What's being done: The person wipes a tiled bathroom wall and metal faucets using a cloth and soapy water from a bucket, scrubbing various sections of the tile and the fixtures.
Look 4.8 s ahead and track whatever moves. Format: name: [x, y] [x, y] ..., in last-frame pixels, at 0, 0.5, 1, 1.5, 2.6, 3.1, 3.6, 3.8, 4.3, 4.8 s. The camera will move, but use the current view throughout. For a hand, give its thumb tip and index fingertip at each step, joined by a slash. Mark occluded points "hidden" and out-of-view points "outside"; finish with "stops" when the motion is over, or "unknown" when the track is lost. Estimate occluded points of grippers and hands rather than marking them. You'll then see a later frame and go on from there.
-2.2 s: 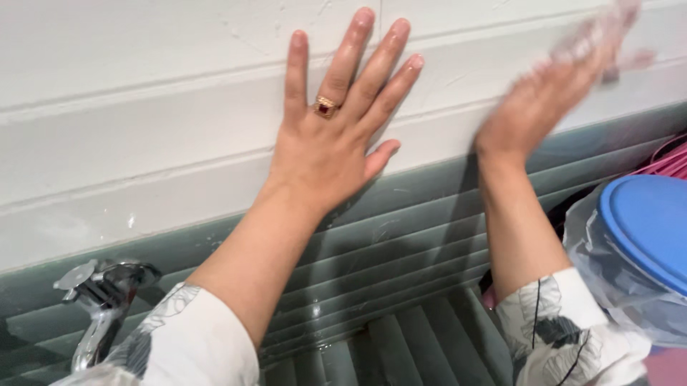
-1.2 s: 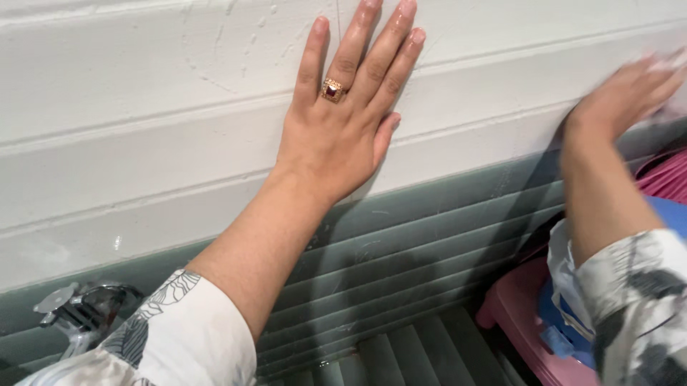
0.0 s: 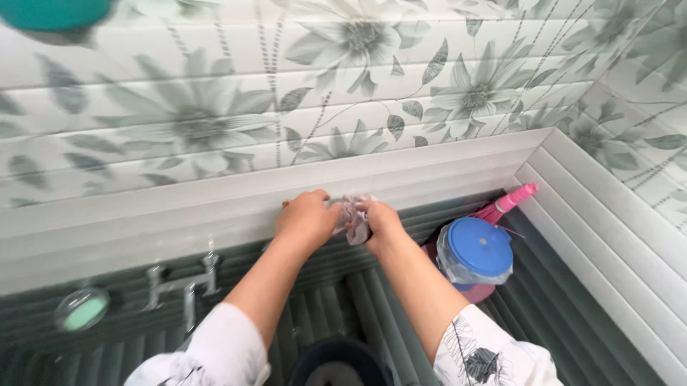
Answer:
pale pink cloth: [353, 218] [304, 292] outside outside hidden hidden hidden hidden hidden hidden
left hand: [336, 206]/[325, 198] [307, 304]/[296, 293] outside outside unknown
right hand: [361, 204]/[355, 200] [304, 283]/[294, 254] outside outside unknown

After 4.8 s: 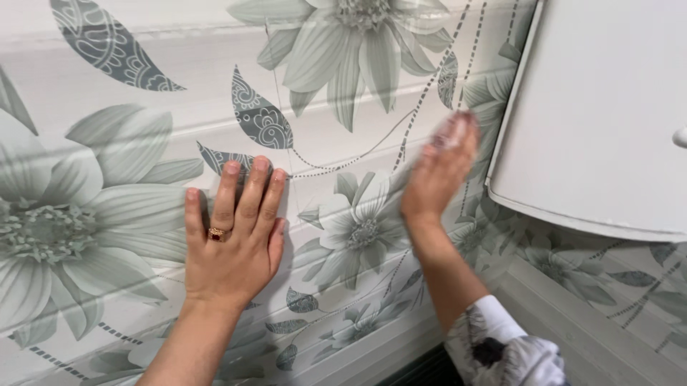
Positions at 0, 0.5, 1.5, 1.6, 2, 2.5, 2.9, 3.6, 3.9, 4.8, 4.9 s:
pale pink cloth: [451, 132] [294, 283] [283, 271] [357, 203] [52, 219] [278, 176] outside outside outside [457, 195] [421, 214]
left hand: [278, 218]/[278, 170] [259, 226]/[257, 178] [74, 351]/[10, 292] [55, 351]/outside outside outside outside outside outside [67, 293]/[12, 227] [56, 298]/[3, 230]
right hand: [423, 146]/[461, 120] [311, 297]/[294, 283] [263, 284]/[267, 270] [357, 206]/[368, 179] [78, 262]/[35, 211] [262, 203]/[275, 150] outside outside outside [441, 200]/[472, 179] [397, 225]/[431, 205]

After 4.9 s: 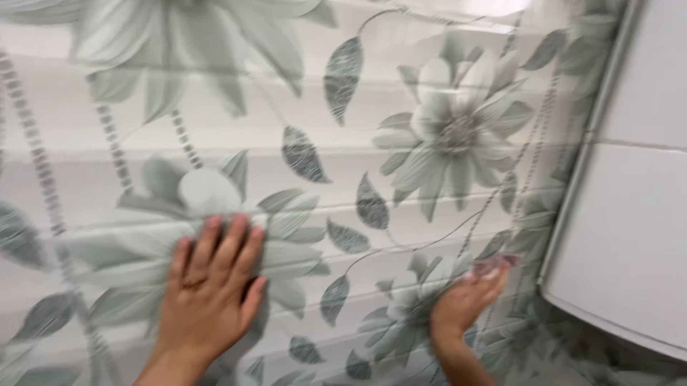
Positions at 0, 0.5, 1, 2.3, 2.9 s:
pale pink cloth: [493, 267] [338, 233] [117, 237] outside [175, 325]
left hand: [261, 276]/[255, 226] [163, 304]/[152, 246] [23, 333]/outside outside outside
right hand: [470, 274]/[501, 261] [338, 262]/[322, 232] [103, 283]/[73, 240] outside [157, 352]/[159, 309]

